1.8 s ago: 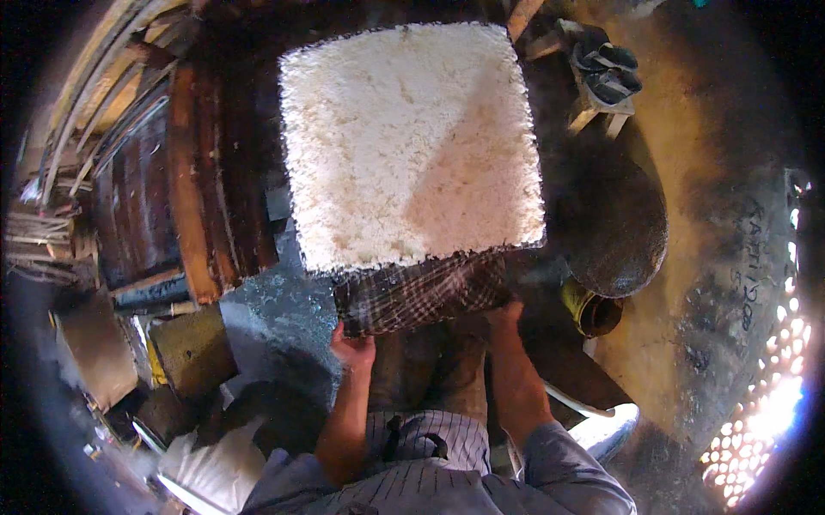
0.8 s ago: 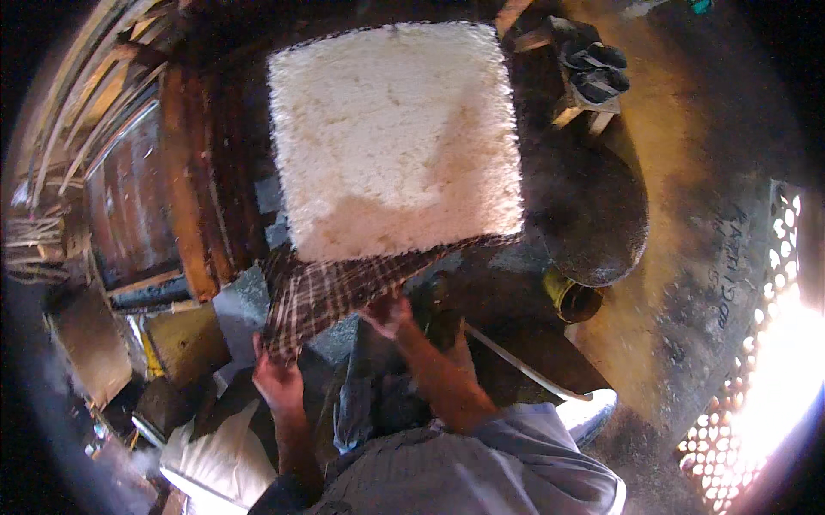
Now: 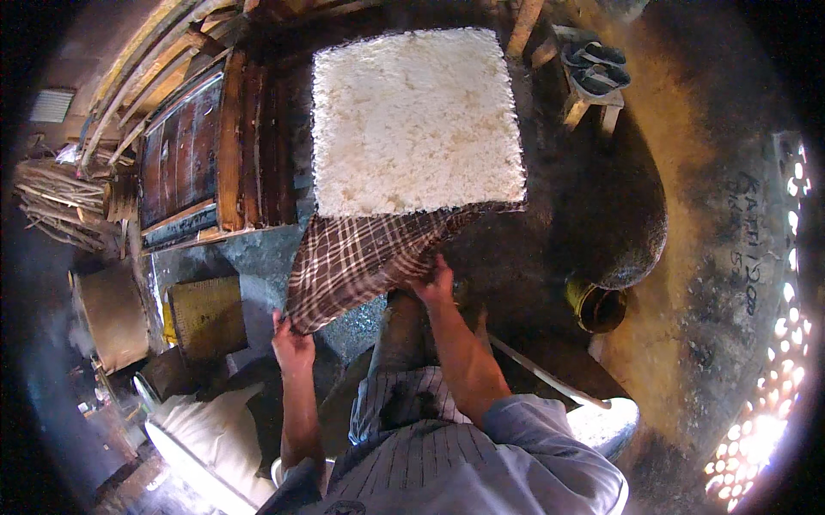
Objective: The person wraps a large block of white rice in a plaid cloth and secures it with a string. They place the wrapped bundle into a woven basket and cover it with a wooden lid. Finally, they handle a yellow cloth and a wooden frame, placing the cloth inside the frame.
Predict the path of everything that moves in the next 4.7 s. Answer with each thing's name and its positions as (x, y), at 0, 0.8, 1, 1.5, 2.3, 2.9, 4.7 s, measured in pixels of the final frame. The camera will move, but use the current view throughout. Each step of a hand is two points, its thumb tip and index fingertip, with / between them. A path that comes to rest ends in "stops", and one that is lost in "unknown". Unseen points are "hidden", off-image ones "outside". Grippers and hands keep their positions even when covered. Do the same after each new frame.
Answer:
brown plaid cloth: (374, 257) (418, 242) (398, 182) (395, 157) (384, 143) (427, 136) (468, 157)
left hand: (291, 318)/(283, 306) (290, 282)/(270, 260) (262, 190)/(252, 177) (303, 142)/(296, 151) (261, 145)/(264, 142) (326, 86)/(318, 79) (529, 58)/(532, 57)
right hand: (435, 257)/(420, 249) (612, 255)/(616, 241) (605, 173)/(606, 157) (570, 80)/(575, 80) (594, 93)/(594, 86) (542, 46)/(544, 53) (522, 196)/(525, 200)

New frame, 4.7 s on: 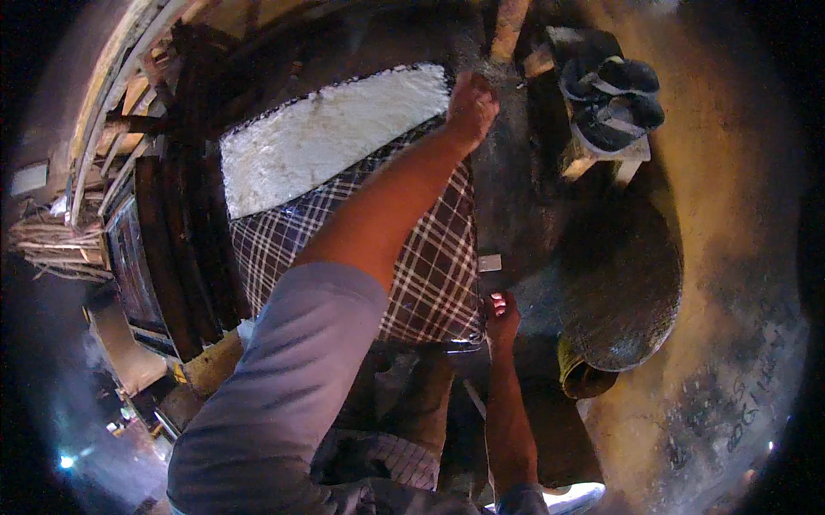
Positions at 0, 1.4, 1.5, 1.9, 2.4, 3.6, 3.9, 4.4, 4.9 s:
brown plaid cloth: (412, 264) (368, 266) (368, 266) (367, 274) (362, 263) (287, 250) (328, 221) (344, 221) (320, 235)
left hand: (500, 105)/(506, 101) (252, 257)/(262, 261) (228, 208)/(234, 209) (282, 124)/(284, 123) (293, 111)/(291, 114) (183, 168)/(180, 162) (246, 284)/(240, 279) (259, 319)/(252, 312) (257, 309)/(250, 302)
right hand: (487, 298)/(492, 299) (516, 160)/(516, 166) (490, 93)/(493, 90) (409, 81)/(414, 77) (401, 68)/(409, 69) (497, 61)/(497, 45) (514, 244)/(516, 237) (509, 307)/(509, 307) (491, 295)/(494, 288)

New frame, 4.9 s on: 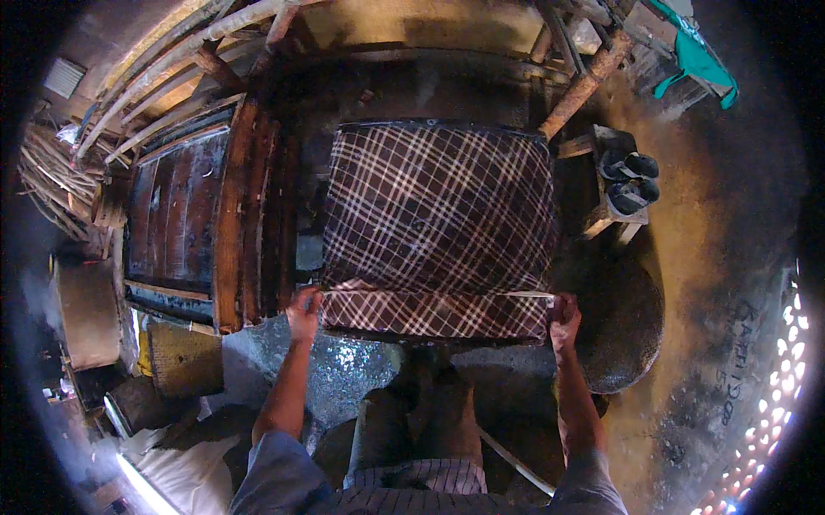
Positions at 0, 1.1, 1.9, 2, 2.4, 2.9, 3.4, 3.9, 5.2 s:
brown plaid cloth: (438, 232) (431, 233) (426, 230) (426, 231) (394, 233) stops
square woven bamboo mat: (186, 360) (186, 360) (186, 360) (186, 360) (186, 360) (186, 360) (186, 360) (186, 360) (220, 381)
left hand: (323, 296)/(317, 287) (286, 219)/(289, 211) (278, 320)/(278, 312) (280, 319)/(280, 313) (327, 338)/(325, 324) (266, 393)/(268, 387) (208, 408)/(208, 405) (171, 378)/(172, 377) (197, 395)/(199, 386)
right hand: (553, 304)/(555, 299) (608, 235)/(611, 227) (590, 321)/(590, 316) (589, 323)/(590, 318) (531, 349)/(535, 348) (224, 332)/(222, 326) (180, 338)/(182, 333) (155, 320)/(160, 318) (276, 432)/(282, 429)

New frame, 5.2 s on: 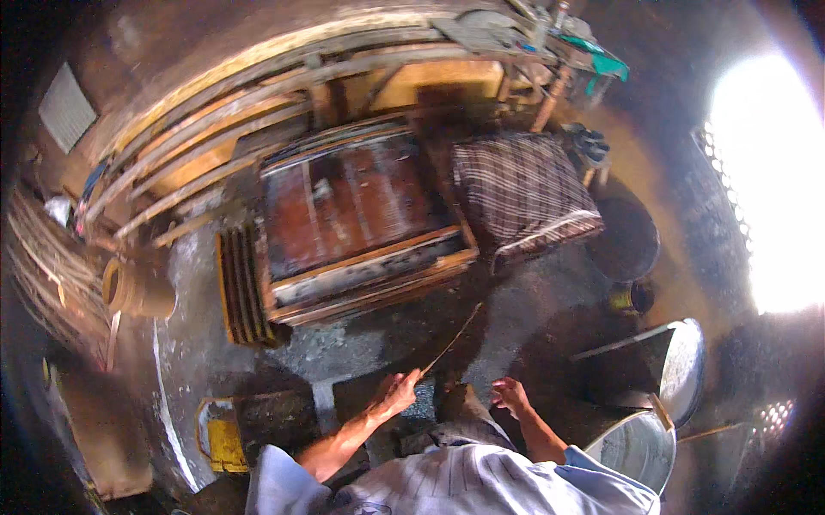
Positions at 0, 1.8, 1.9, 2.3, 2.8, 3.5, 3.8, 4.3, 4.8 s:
brown plaid cloth: (523, 193) (523, 193) (523, 193) (523, 193) (578, 193) (571, 188) (571, 182) (558, 184) (558, 184)
square woven bamboo mat: (445, 348) (517, 203) (517, 202) (525, 200) stops
left hand: (414, 388)/(413, 376) (474, 268)/(465, 270) (472, 268)/(464, 272) (494, 202)/(484, 189) (556, 166)/(554, 161) (571, 164)/(566, 162) (544, 156)/(548, 153) (494, 232)/(492, 223) (492, 255)/(487, 254)
right hand: (497, 388)/(496, 387) (597, 231)/(595, 231) (599, 231)/(598, 230) (592, 237)/(591, 245) (588, 208)/(580, 212) (583, 204)/(577, 207) (585, 204)/(581, 199) (584, 212)/(583, 199) (596, 229)/(596, 229)

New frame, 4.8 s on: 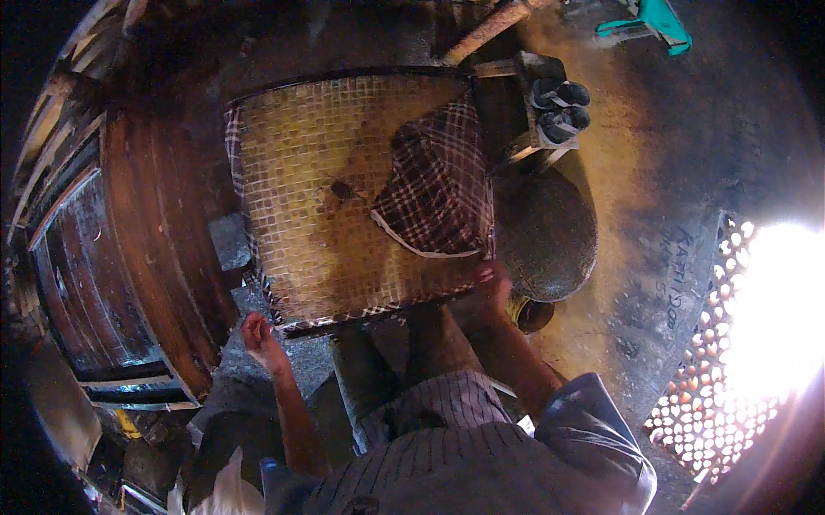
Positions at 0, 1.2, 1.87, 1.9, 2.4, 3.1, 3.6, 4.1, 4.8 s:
brown plaid cloth: (436, 184) (289, 224) (243, 239) (259, 236) (361, 213) (349, 216) stops
dark wooden plank lid: (88, 286) (88, 286) (88, 286) (88, 286) (88, 286) (88, 286) (88, 304) (70, 348) (119, 348)
left hand: (264, 321)/(258, 316) (280, 297)/(286, 285) (326, 315)/(307, 299) (338, 311)/(318, 294) (329, 217)/(300, 197) (174, 385)/(153, 382) (152, 364)/(144, 356) (133, 395)/(125, 392) (116, 397)/(115, 390)
right hand: (476, 274)/(478, 271) (243, 170)/(238, 139) (239, 157)/(231, 137) (265, 147)/(257, 126) (491, 196)/(485, 192) (225, 319)/(221, 307) (159, 352)/(153, 348) (140, 392)/(132, 385) (220, 413)/(221, 398)

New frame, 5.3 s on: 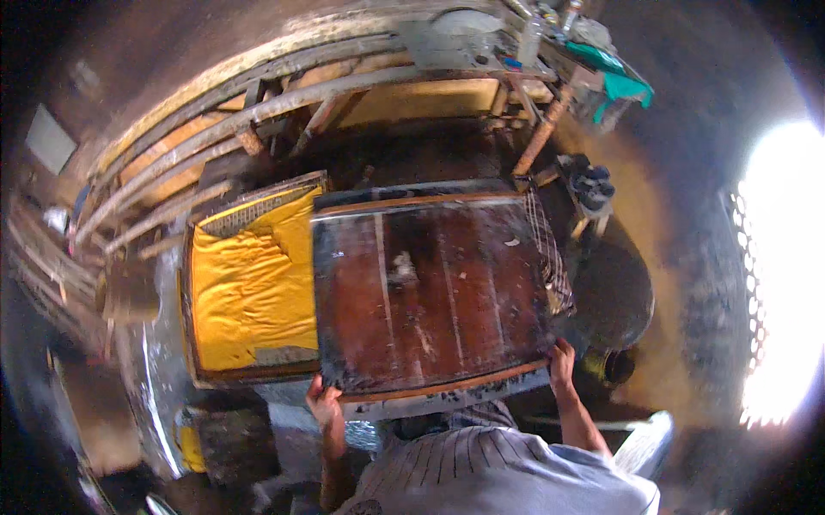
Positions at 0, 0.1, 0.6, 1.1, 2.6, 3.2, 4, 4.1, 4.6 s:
dark wooden plank lid: (432, 299) (471, 291) (503, 252) (487, 258) (487, 234) stops
yellow cloth: (255, 283) (255, 283) (255, 283) (255, 283) (255, 283) (255, 283) (226, 300) (197, 306) (293, 297)
left hand: (330, 389)/(319, 378) (372, 383)/(360, 369) (419, 317)/(415, 315) (428, 318)/(421, 320) (451, 337)/(435, 331) (288, 453)/(286, 449) (192, 357)/(195, 357) (169, 382)/(168, 386) (231, 340)/(211, 333)
right hand: (552, 346)/(547, 343) (579, 342)/(574, 340) (598, 277)/(593, 277) (571, 285)/(570, 283) (441, 326)/(438, 317) (363, 336)/(367, 310) (136, 275)/(140, 272) (127, 282)/(121, 269) (273, 301)/(265, 291)

